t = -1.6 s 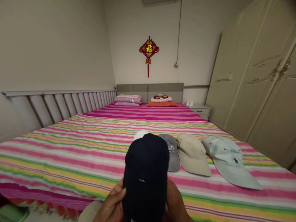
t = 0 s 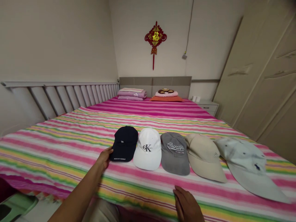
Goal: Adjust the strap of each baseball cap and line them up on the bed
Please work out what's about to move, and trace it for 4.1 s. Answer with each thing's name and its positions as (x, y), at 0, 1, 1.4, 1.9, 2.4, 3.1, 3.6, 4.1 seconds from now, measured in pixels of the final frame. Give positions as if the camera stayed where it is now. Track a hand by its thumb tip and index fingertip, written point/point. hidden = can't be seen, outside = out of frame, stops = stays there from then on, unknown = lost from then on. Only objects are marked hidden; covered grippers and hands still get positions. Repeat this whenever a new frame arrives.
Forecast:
left hand: (115, 151)/(115, 145) (137, 164)/(137, 166) (138, 165)/(137, 167) (138, 167)/(137, 167) (139, 166)/(137, 167) (139, 166)/(138, 167) (120, 162)/(120, 164) (122, 162)/(124, 165)
right hand: (177, 199)/(174, 191) (181, 170)/(182, 172) (182, 170)/(182, 174) (230, 178)/(234, 184) (254, 185)/(256, 186) (245, 187)/(252, 189) (243, 201)/(245, 199) (243, 200)/(243, 199)

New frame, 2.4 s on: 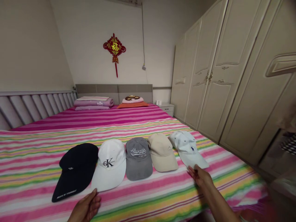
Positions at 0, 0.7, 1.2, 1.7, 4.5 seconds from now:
left hand: (99, 191)/(97, 192) (99, 191)/(97, 193) (69, 198)/(69, 201) (74, 196)/(75, 199) (100, 202)/(91, 185)
right hand: (194, 164)/(194, 165) (188, 168)/(192, 168) (188, 181)/(190, 178) (188, 180)/(189, 178) unknown

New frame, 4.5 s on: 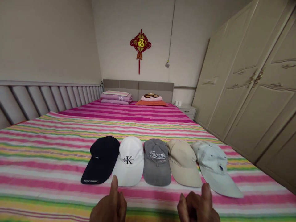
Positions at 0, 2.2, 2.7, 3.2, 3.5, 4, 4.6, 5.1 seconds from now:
navy baseball cap: (102, 158) (102, 160) (132, 186) outside outside outside outside outside
left hand: (121, 198)/(115, 179) (92, 177)/(93, 172) outside/(117, 208) (126, 213)/(128, 206) (136, 207)/(142, 195) outside/(162, 217) outside/(158, 216) (151, 219)/(150, 215)

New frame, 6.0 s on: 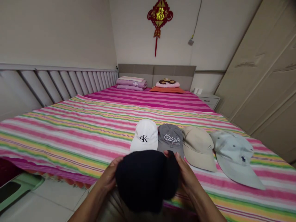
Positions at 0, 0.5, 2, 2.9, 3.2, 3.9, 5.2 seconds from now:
navy baseball cap: (147, 179) hidden (119, 152) stops
white CK baseball cap: (145, 136) (145, 136) (164, 180) (177, 191) (170, 189) (106, 145) (106, 145)
grey Always baseball cap: (170, 139) (170, 139) (170, 139) (170, 139) (170, 139) (170, 139) (171, 193)
right hand: (173, 152)/(167, 154) (152, 152)/(155, 154) (188, 173)/(176, 170) (195, 162)/(192, 161) (189, 153)/(186, 154) (181, 166)/(183, 167) (191, 168)/(175, 170)

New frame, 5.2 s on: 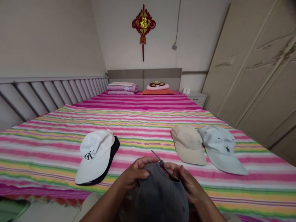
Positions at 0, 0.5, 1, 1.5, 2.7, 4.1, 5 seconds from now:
grey Always baseball cap: (161, 192) (165, 202) (156, 205) (156, 210) (154, 208) stops
left hand: (149, 173)/(156, 160) (155, 174)/(160, 172) (156, 178)/(155, 175) (154, 180)/(154, 178) (155, 177)/(152, 177) (154, 180)/(152, 180) (153, 179)/(152, 179)
right hand: (179, 166)/(166, 170) (166, 170)/(167, 177) (161, 182)/(153, 174) (160, 186)/(154, 184) (162, 184)/(153, 174) (158, 180)/(155, 184) (166, 165)/(167, 173)

